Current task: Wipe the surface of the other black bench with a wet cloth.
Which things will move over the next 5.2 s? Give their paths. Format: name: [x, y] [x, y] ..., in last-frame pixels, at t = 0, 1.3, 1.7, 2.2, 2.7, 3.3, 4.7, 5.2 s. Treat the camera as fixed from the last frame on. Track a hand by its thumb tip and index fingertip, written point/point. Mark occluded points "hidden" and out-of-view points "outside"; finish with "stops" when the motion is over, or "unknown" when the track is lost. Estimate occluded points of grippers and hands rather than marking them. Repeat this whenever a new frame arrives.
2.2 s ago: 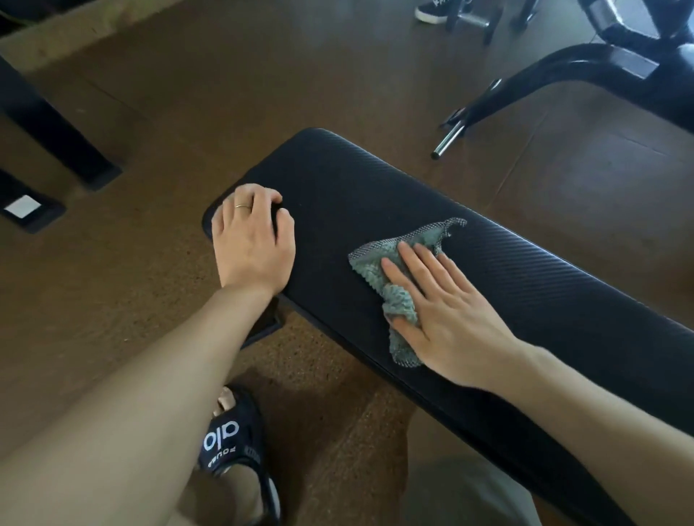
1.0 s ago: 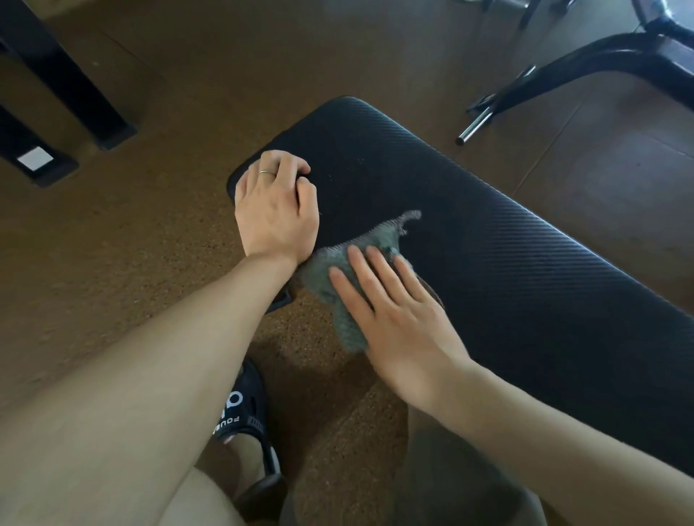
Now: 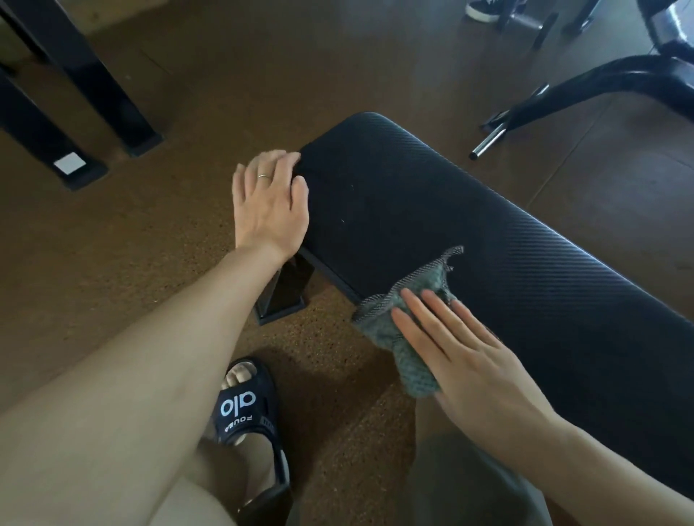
gray-green cleaning cloth: [406, 317] [321, 206] [337, 197] [378, 149] [400, 164] [470, 180] [275, 166] [312, 141]
left hand: [295, 177]/[293, 158] [265, 177]/[274, 164] [259, 177]/[271, 172] [258, 176]/[268, 171] [259, 178]/[269, 172] [259, 175]/[268, 171] [260, 177]/[267, 166] [222, 199]/[267, 201]
right hand: [430, 373]/[404, 304] [318, 232]/[324, 187] [330, 215]/[326, 173] [382, 151]/[391, 125] [401, 169]/[414, 139] [474, 179]/[480, 201] [272, 172]/[285, 170] [308, 140]/[325, 131]

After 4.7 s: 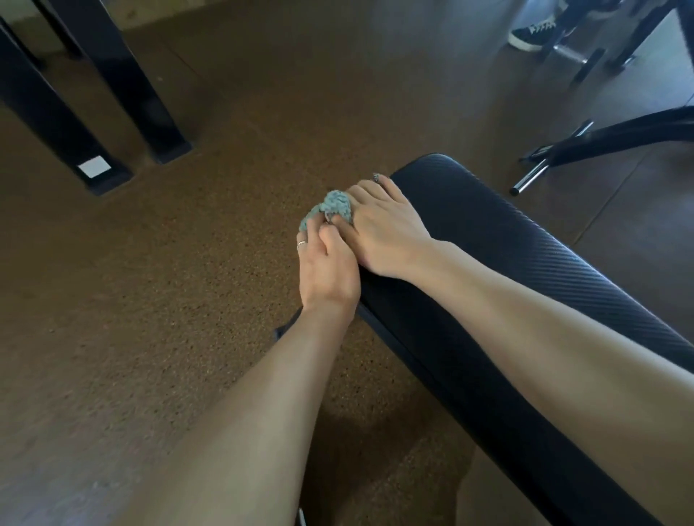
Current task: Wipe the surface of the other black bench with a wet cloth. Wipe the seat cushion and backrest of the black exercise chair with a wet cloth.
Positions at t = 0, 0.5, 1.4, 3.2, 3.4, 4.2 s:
gray-green cleaning cloth: [333, 207] [372, 180] [339, 261] [360, 309] [390, 331] hidden
left hand: [321, 223]/[324, 207] [274, 243]/[319, 245] [276, 250]/[322, 260] unknown
right hand: [332, 216]/[340, 210] [372, 182]/[386, 170] [353, 312]/[320, 265] [386, 358]/[353, 311] [412, 367]/[380, 334] unknown

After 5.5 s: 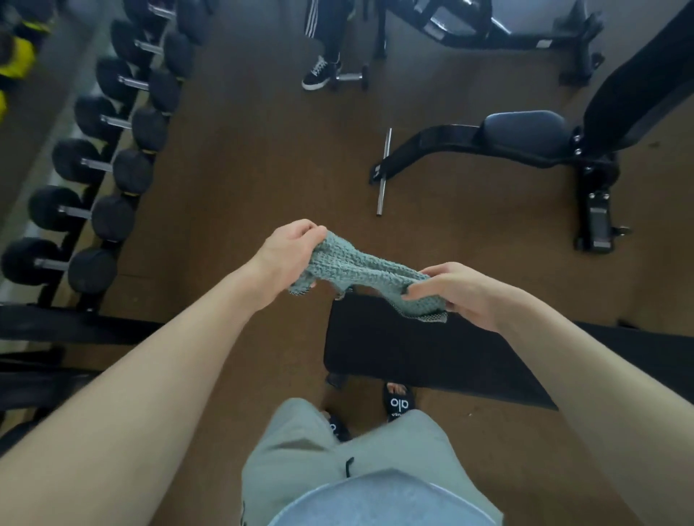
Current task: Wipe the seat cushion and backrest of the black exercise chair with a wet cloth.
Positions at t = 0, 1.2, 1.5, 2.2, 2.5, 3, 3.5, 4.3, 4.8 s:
gray-green cleaning cloth: [367, 275] [241, 175] [275, 145] [368, 59] [394, 30] [509, 36] [578, 45] [526, 133] [524, 139]
left hand: [326, 228]/[330, 247] [218, 152]/[226, 133] [247, 130]/[262, 114] [379, 40]/[365, 56] [428, 13]/[410, 29] [508, 11]/[517, 19] [574, 19]/[585, 30] [524, 130]/[529, 120] [526, 135]/[526, 131]
right hand: [399, 297]/[398, 288] [279, 178]/[287, 158] [305, 156]/[308, 150] [384, 49]/[373, 58] [433, 5]/[401, 23] [500, 53]/[520, 51] [580, 68]/[588, 65] [555, 141]/[564, 150] [556, 152]/[563, 163]

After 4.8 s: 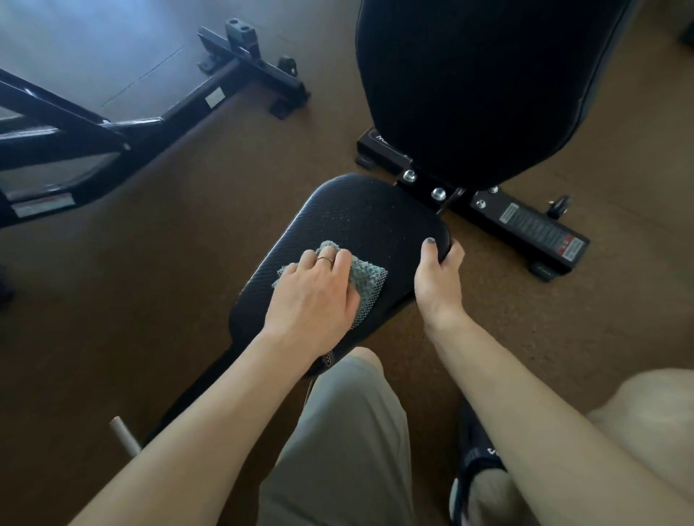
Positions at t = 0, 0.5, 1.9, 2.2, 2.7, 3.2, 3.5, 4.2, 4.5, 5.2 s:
gray-green cleaning cloth: [356, 282] [373, 250] [355, 243] [342, 257] [344, 273] [325, 211] [322, 210] [298, 246] [296, 253] [285, 346]
left hand: [351, 277]/[339, 263] [376, 233]/[359, 227] [347, 234]/[330, 229] [331, 239]/[316, 241] [336, 268]/[318, 265] [307, 204]/[292, 201] [309, 199]/[297, 205] [270, 239]/[277, 243] [273, 242]/[270, 247] [312, 360]/[292, 337]
right hand: [432, 240]/[453, 237] [432, 238]/[449, 239] [419, 231]/[442, 204] stops

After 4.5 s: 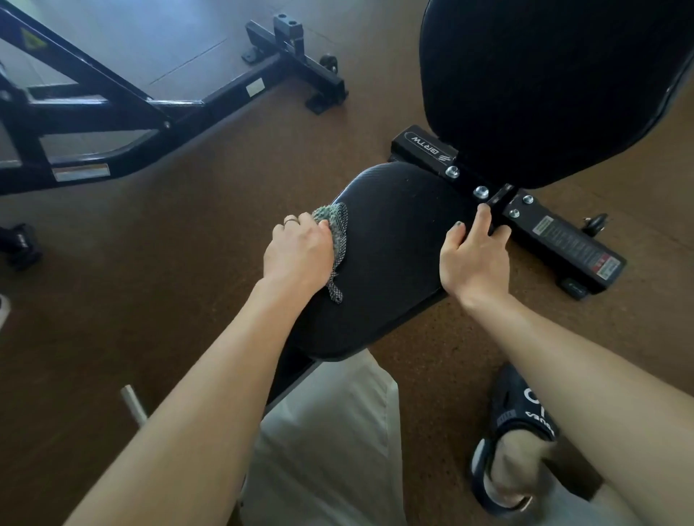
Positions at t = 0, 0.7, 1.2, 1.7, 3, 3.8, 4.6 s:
gray-green cleaning cloth: [333, 233] [318, 321] [374, 279] [384, 276] [437, 241] [431, 206] [415, 177]
left hand: [313, 218]/[307, 225] [344, 339]/[325, 313] [424, 299]/[428, 275] [400, 310]/[402, 261] [451, 266]/[450, 224] [453, 227]/[449, 189] [427, 181]/[423, 156]
right hand: [460, 222]/[483, 202] [461, 222]/[486, 203] [464, 224]/[485, 204] [492, 224]/[472, 216] [495, 232]/[465, 234] [504, 225]/[477, 227] [508, 223]/[471, 236]

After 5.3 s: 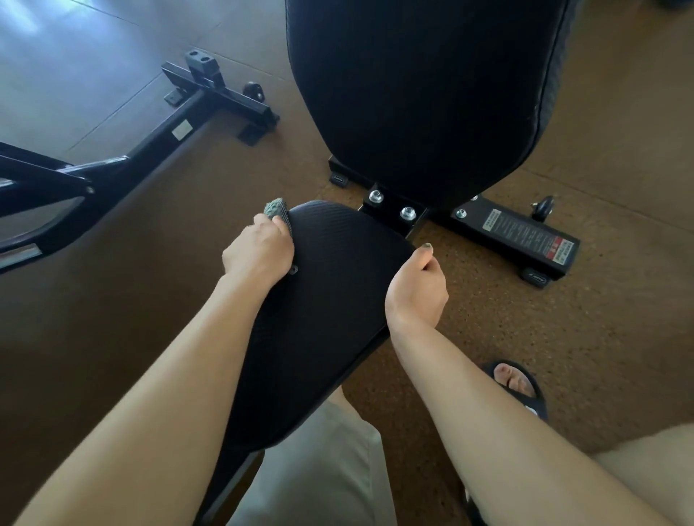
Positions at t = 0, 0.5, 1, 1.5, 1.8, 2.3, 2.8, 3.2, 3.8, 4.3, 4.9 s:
gray-green cleaning cloth: [278, 213] [350, 223] [362, 310] [381, 280] [386, 248] [395, 123] outside outside outside outside outside
left hand: [273, 216]/[269, 235] [379, 232]/[368, 200] [362, 353]/[396, 304] [403, 308]/[419, 252] [429, 255]/[434, 238] [379, 83]/[407, 83] outside outside outside outside outside
right hand: [433, 247]/[404, 258] [424, 248]/[398, 260] [430, 269]/[410, 278] [448, 274]/[412, 280] [502, 236]/[484, 243] [677, 48]/[684, 19] outside outside outside outside unknown

